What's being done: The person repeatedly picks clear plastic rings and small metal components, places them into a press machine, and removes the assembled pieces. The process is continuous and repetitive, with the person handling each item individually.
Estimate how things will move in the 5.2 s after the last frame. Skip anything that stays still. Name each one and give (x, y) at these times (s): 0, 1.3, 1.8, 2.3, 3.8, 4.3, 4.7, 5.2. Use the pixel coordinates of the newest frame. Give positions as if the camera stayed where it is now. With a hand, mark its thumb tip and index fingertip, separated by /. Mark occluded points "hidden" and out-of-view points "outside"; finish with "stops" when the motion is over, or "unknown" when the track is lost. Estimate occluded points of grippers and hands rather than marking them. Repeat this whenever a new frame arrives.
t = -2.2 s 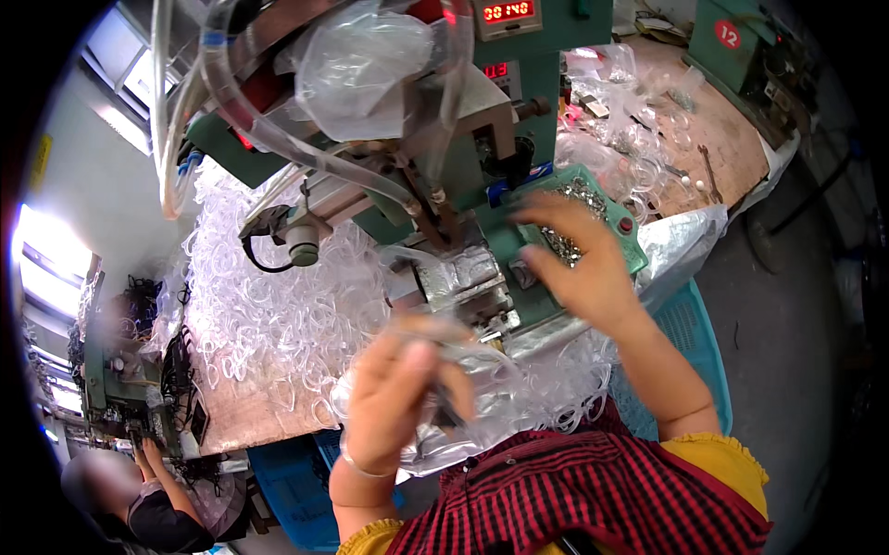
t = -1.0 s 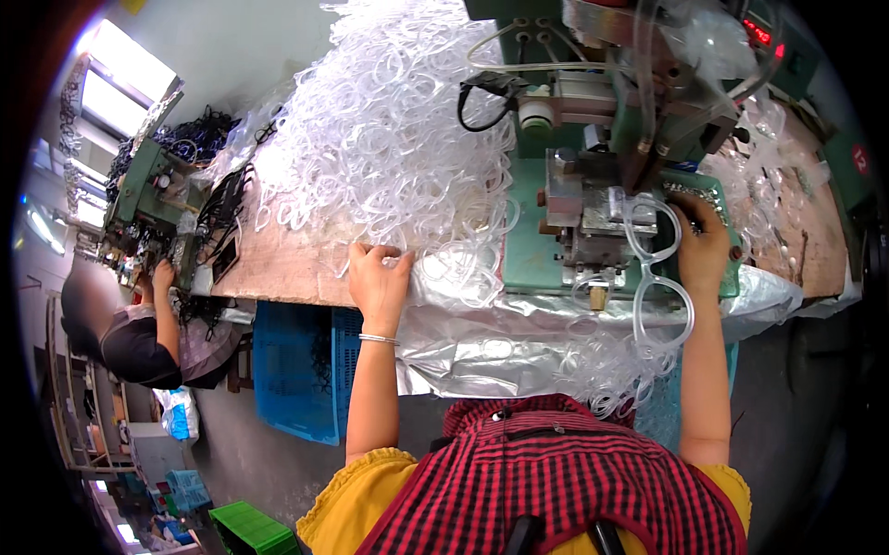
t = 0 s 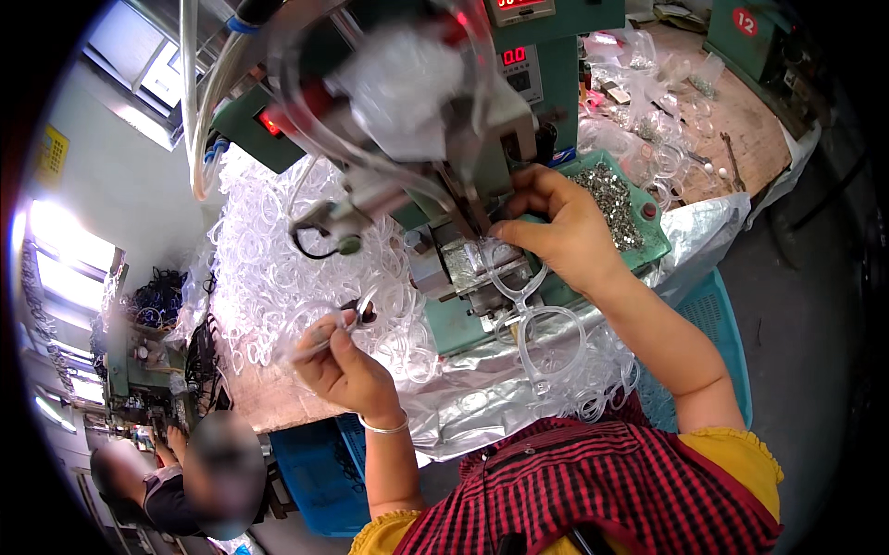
clear plastic eyeglass frame: (347, 319) (520, 308) (520, 308) (520, 308) hidden hidden hidden hidden
clear plastic eyeglass frame: hidden hidden hidden (352, 308) hidden (530, 302) stops
clear plastic eyeglass frame: hidden hidden hidden hidden hidden hidden (291, 297) (319, 311)
left hand: (333, 331)/(319, 330) (318, 382)/(317, 372) (387, 320)/(383, 316) (344, 309)/(340, 311) unknown
right hand: (498, 235)/(498, 190) (610, 192)/(606, 181) (651, 234)/(652, 223) (495, 234)/(496, 190) (571, 214)/(568, 201) (587, 205)/(583, 192) (563, 225)/(557, 201) (488, 237)/(491, 177)

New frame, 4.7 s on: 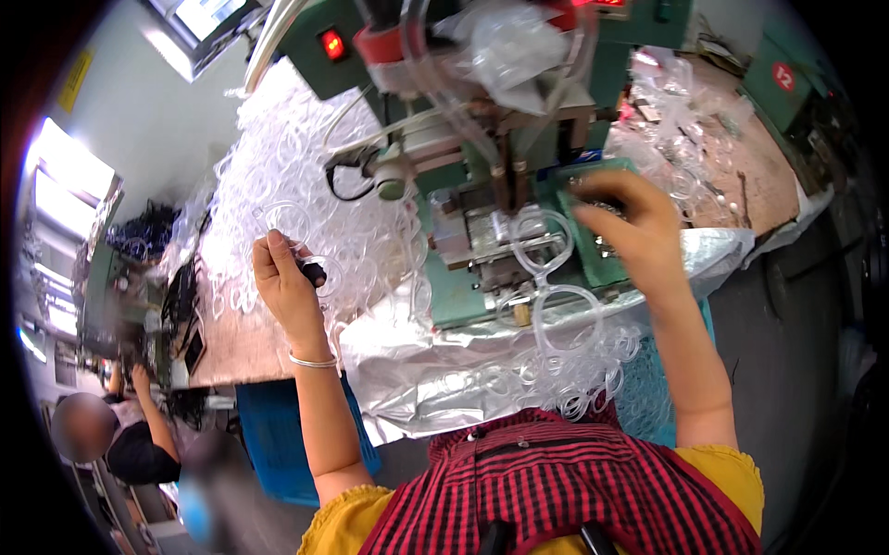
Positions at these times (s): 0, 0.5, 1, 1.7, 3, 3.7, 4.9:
clear plastic eyeglass frame: (294, 239) (341, 244) (541, 286) (544, 281) (544, 281) hidden hidden
clear plastic eyeglass frame: hidden hidden hidden hidden (311, 330) (542, 270) (540, 279)
left hand: (285, 238)/(304, 248) (347, 228)/(347, 215) (524, 266)/(550, 291) (444, 387)/(432, 377) (309, 346)/(306, 343) (527, 309)/(518, 314) (290, 335)/(292, 330)
right hand: (585, 217)/(583, 193) (515, 212)/(526, 156) (626, 244)/(635, 232) (632, 213)/(629, 201) (528, 216)/(538, 167) (635, 254)/(646, 231) (602, 204)/(600, 193)

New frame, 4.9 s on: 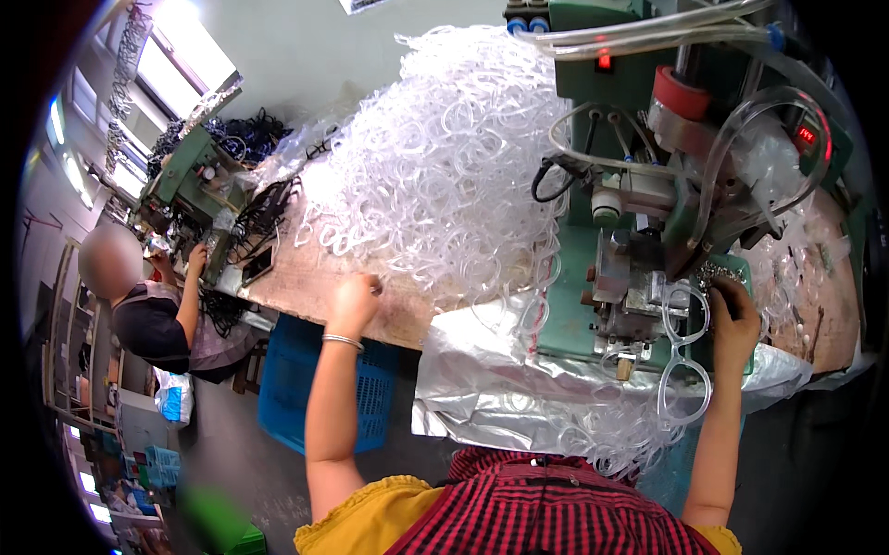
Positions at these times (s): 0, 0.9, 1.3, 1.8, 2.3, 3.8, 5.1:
clear plastic eyeglass frame: hidden (489, 274) (588, 198) (634, 345) (668, 349) (659, 349) hidden
clear plastic eyeglass frame: hidden hidden hidden hidden hidden (446, 196) (688, 350)
left hand: (372, 296)/(375, 292) (475, 268)/(481, 261) (600, 204)/(570, 182) (628, 347)/(622, 347) (663, 367)/(665, 372) (444, 210)/(441, 211) (663, 365)/(666, 370)
right hand: (717, 295)/(719, 284) (671, 280)/(690, 244) (666, 283)/(687, 244) (710, 341)/(727, 313) (715, 313)/(722, 304) (687, 282)/(699, 250) (717, 324)/(728, 319)

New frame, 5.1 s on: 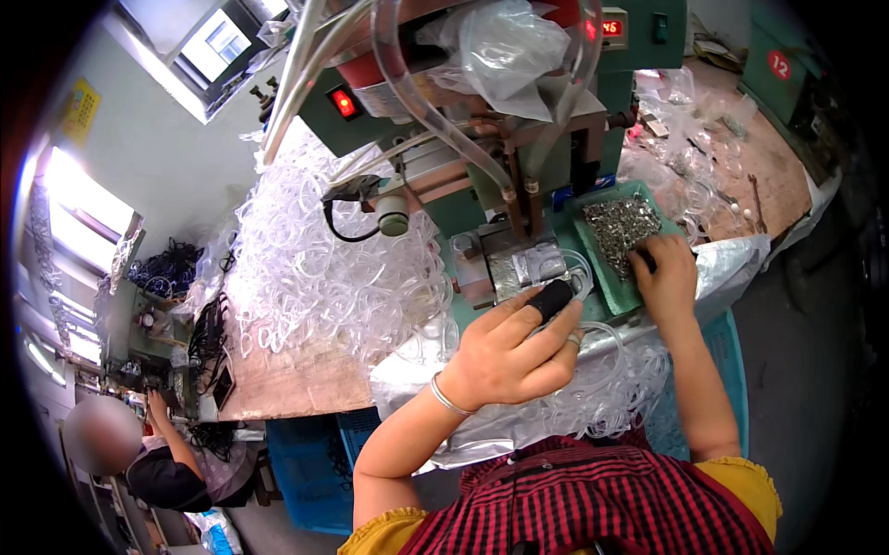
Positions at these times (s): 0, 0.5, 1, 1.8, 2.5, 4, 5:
clear plastic eyeglass frame: hidden hidden hidden (379, 311) (441, 322) (617, 266) hidden
left hand: (568, 332)/(564, 340) (565, 353)/(563, 341) (355, 338)/(347, 331) (376, 317)/(375, 304) (469, 315)/(458, 321) (411, 303)/(402, 317) (407, 324)/(393, 337)
right hand: (634, 256)/(644, 245) (617, 229)/(616, 221) (613, 235)/(613, 226) (546, 249)/(548, 216) (566, 282)/(557, 233) (623, 218)/(618, 206) (544, 248)/(550, 191)

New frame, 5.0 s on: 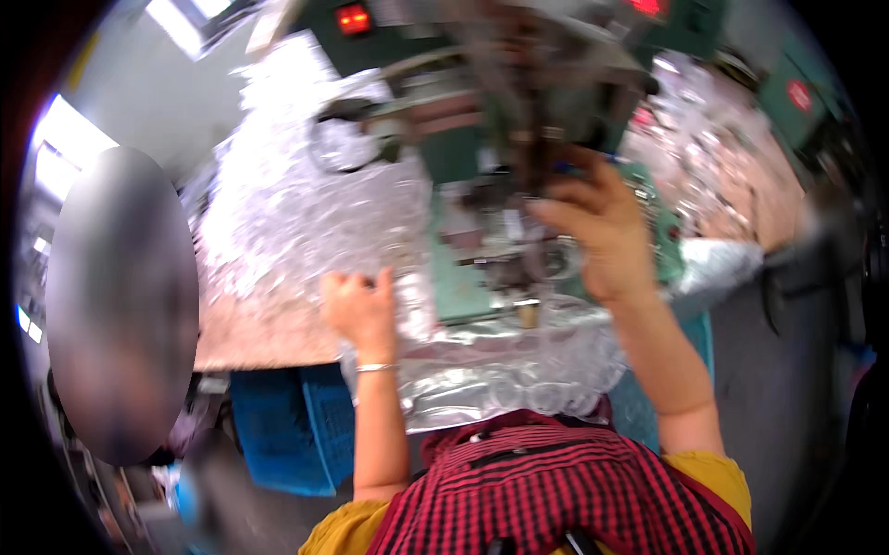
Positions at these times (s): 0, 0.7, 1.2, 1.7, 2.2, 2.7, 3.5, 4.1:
clear plastic eyeglass frame: hidden (298, 253) (369, 145) (364, 176) (354, 167) (342, 238) (542, 267) (578, 257)
left hand: (384, 273)/(367, 287) (299, 240)/(290, 206) (347, 138)/(339, 120) (340, 189)/(319, 164) (350, 165)/(332, 138) (336, 248)/(323, 218) (544, 300)/(547, 305) (443, 392)/(451, 383)
right hand: (549, 207)/(561, 152) (540, 208)/(557, 167) (539, 208)/(557, 169) (534, 208)/(553, 186) (528, 204)/(542, 178) (532, 212)/(550, 177) (616, 225)/(620, 203) (625, 198)/(626, 189)

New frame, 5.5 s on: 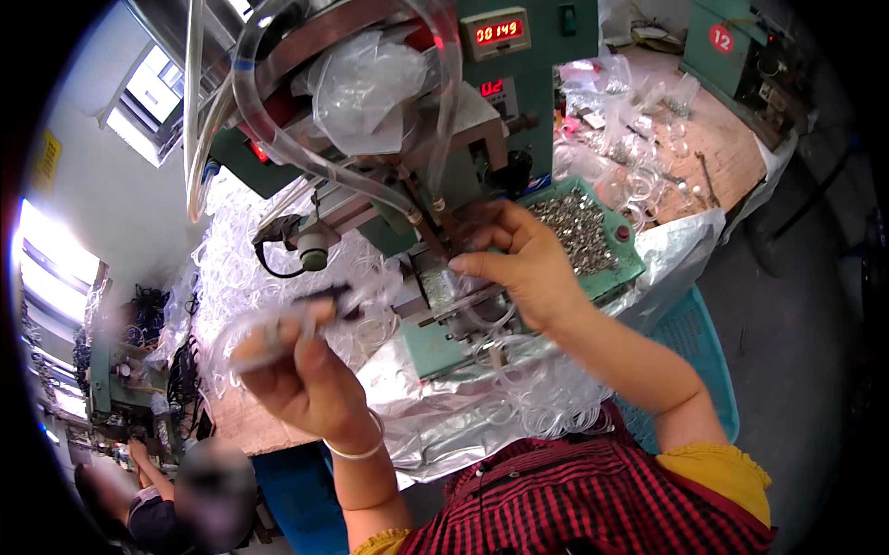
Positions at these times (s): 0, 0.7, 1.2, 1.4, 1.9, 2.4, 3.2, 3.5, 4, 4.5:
clear plastic eyeglass frame: (313, 319) (328, 240) (344, 351) (331, 345) (337, 268) (505, 326) (496, 325) stops
left hand: (300, 327)/(279, 311) (306, 265)/(288, 247) (326, 361)/(315, 355) (311, 356)/(298, 345) (323, 282)/(296, 270) (499, 339)/(499, 349) (434, 389)/(444, 380) (503, 410)/(512, 396) (388, 371)/(392, 357) (308, 324)/(304, 313)
right hand: (458, 265)/(458, 216) (566, 238)/(570, 225) (538, 241)/(535, 227) (471, 267)/(472, 225) (458, 271)/(466, 210) (605, 225)/(613, 196) (557, 234)/(553, 221) (576, 235)/(573, 224) (577, 259)/(568, 246) (456, 265)/(456, 206)

